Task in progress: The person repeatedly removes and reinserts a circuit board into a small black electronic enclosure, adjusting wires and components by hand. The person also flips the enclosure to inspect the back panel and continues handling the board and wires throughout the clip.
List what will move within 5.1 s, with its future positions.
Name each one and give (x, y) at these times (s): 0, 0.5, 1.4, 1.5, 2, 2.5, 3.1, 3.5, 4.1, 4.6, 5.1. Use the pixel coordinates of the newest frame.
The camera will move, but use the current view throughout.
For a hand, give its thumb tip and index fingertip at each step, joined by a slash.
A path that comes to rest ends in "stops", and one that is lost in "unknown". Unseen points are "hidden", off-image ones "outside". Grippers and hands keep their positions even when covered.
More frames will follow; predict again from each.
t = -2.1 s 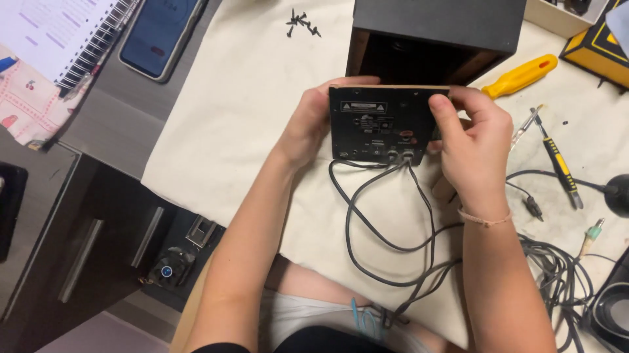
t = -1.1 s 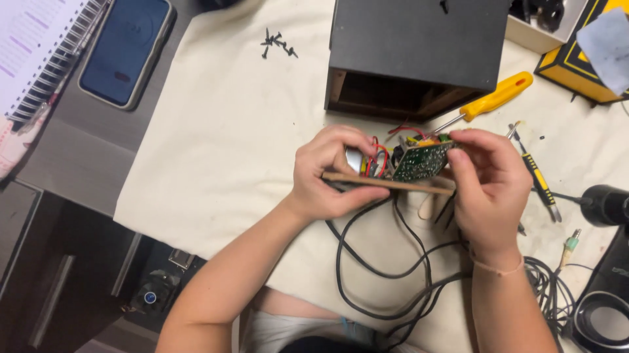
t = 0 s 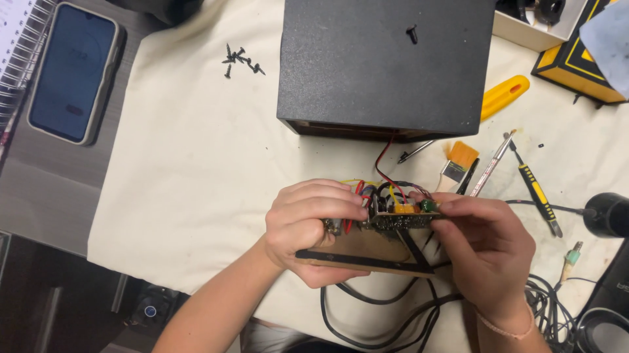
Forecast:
black wooden speaker back panel: (366, 251) (369, 213) (363, 211) (364, 212) (364, 211) (362, 213) (363, 209) (362, 215) (358, 201) (375, 157) (364, 146)
small green and orange circuit board: (405, 214) (401, 198) (422, 211) (422, 211) (422, 212) (426, 203) (429, 197) (428, 202) (433, 189) (444, 149) (441, 149)
left hand: (370, 271)/(322, 242) (370, 210)/(360, 177) (360, 179)/(348, 192) (363, 180)/(349, 193) (358, 177)/(328, 198) (357, 176)/(324, 200) (367, 204)/(374, 169) (345, 178)/(368, 166) (314, 212)/(309, 193) (318, 154)/(304, 138) (312, 138)/(293, 105)
right hand: (440, 220)/(448, 211) (441, 210)/(439, 198) (432, 199)/(435, 183) (433, 197)/(435, 182) (433, 200)/(436, 181) (413, 218)/(429, 183) (412, 208)/(430, 179) (410, 208)/(430, 180) (410, 201)/(445, 164) (421, 168)/(467, 146) (411, 162)/(456, 141)

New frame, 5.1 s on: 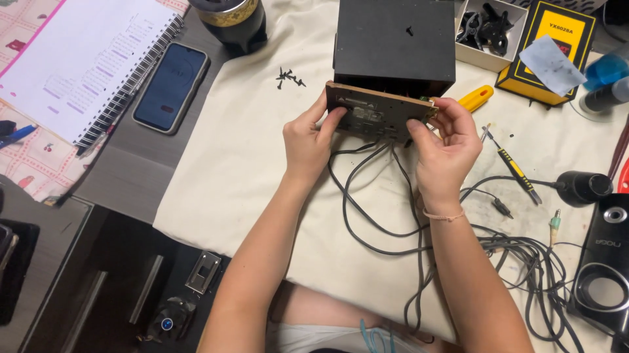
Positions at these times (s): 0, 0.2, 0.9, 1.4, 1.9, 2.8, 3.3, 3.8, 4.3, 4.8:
black wooden speaker back panel: (377, 112) (376, 111) (379, 107) (386, 117) (388, 128) (377, 179) (383, 170) stops
small green and orange circuit board: (429, 108) (432, 105) (434, 101) (431, 97) (420, 118) (399, 181) (407, 177) (408, 180) (416, 174) (421, 172)
left hand: (340, 111)/(329, 87) (342, 109)/(330, 88) (344, 106)/(335, 92) (350, 113)/(334, 116) (356, 125)/(341, 121) (366, 163)/(357, 159) (361, 131)/(357, 150) (368, 132)/(358, 153) (364, 131)/(354, 150) (364, 130)/(353, 150)
right hand: (411, 119)/(438, 99) (418, 112)/(446, 95) (414, 107)/(438, 96) (421, 116)/(444, 107) (422, 131)/(442, 125) (411, 207)/(426, 191) (398, 204)/(429, 164) (397, 203)/(420, 149) (412, 194)/(437, 144) (419, 186)/(429, 148)

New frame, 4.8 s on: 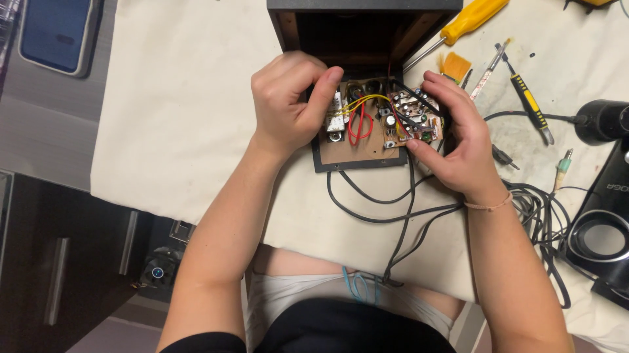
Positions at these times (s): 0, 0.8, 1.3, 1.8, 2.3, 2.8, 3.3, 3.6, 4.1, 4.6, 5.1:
small green and orange circuit board: (413, 119) (408, 122) (413, 129) (416, 150) (417, 162) (434, 137) (429, 135) (400, 153) (397, 157) (396, 141) (389, 135)
left hand: (333, 66)/(321, 95) (337, 67)/(323, 95) (340, 68)/(326, 96) (345, 69)/(329, 95) (404, 179)/(399, 119) (423, 182)/(414, 95) (395, 145)/(404, 79) (367, 118)/(402, 91) (349, 121)/(392, 79) (344, 121)/(387, 67) (344, 114)/(388, 70)
right hand: (409, 137)/(425, 85) (392, 145)/(425, 80) (399, 153)/(432, 92) (433, 133)/(422, 124) (426, 141)/(444, 99) (475, 165)/(485, 118) (447, 150)/(455, 123) (425, 170)/(409, 166) (386, 184)/(408, 132) (373, 167)/(402, 110) (364, 161)/(390, 108)

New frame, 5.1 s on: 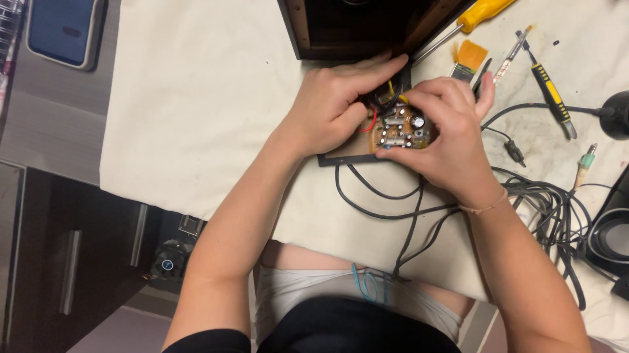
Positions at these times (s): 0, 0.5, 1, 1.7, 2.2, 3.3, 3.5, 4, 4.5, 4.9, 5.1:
small green and orange circuit board: (401, 129) (395, 130) (396, 129) (398, 128) (400, 127) (403, 125) (400, 122) (396, 122) (418, 123) (438, 102) (444, 99)
left hand: (355, 107)/(402, 60) (352, 102)/(396, 61) (352, 103)/(397, 62) (352, 100)/(397, 61) (363, 120)/(403, 62) (346, 106)/(400, 71) (347, 106)/(400, 71) (348, 105)/(401, 68) (349, 110)/(399, 69) (358, 107)/(395, 66) (356, 109)/(397, 67)
right hand: (375, 156)/(402, 101) (397, 175)/(424, 84) (407, 160)/(420, 94) (404, 159)/(420, 88) (403, 156)/(423, 87) (409, 147)/(429, 84) (406, 145)/(427, 83) (403, 147)/(422, 82) (438, 135)/(441, 84) (471, 106)/(481, 70) (428, 129)/(482, 57)

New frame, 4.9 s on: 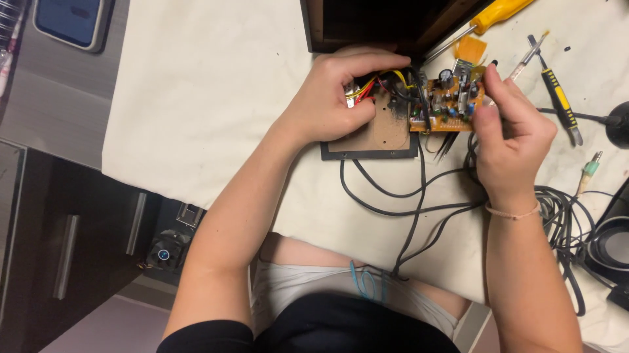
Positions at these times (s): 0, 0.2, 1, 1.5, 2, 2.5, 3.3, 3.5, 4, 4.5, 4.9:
small green and orange circuit board: (446, 102) (453, 99) (438, 114) (412, 126) (404, 125) (401, 121) (398, 116) (398, 117) (396, 118) (400, 129) (402, 132)
left hand: (367, 103)/(407, 63) (365, 104)/(409, 64) (379, 101)/(408, 63) (368, 104)/(409, 65) (367, 104)/(406, 60) (362, 99)/(396, 35) (357, 101)/(394, 35) (367, 93)/(392, 38) (365, 99)/(395, 44) stops
right hand: (480, 107)/(492, 72) (436, 128)/(494, 59) (474, 107)/(449, 81) (450, 105)/(440, 97) (395, 152)/(433, 96) (407, 151)/(420, 95) (400, 146)/(422, 92) (401, 149)/(422, 90) (386, 153)/(418, 97) (396, 165)/(419, 102) (400, 165)/(410, 104)

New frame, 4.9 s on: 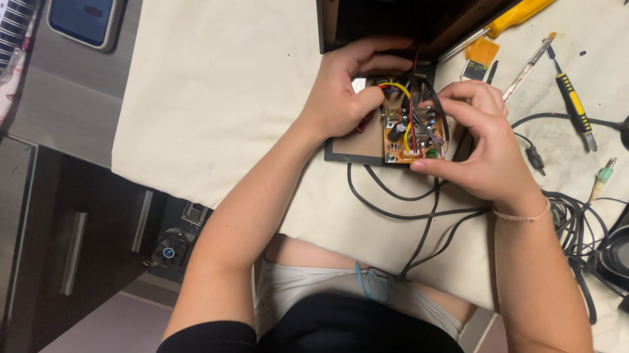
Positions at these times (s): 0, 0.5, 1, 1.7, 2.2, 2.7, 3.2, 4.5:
small green and orange circuit board: (414, 133) (404, 127) (441, 123) (416, 124) (416, 122) (415, 123) (438, 129) (419, 137)
right hand: (411, 167)/(422, 106) (398, 162)/(417, 104) (428, 152)/(455, 98) (415, 155)/(438, 98) (410, 148)/(439, 101) (407, 151)/(433, 99) (442, 148)/(461, 83) (425, 160)/(438, 124)

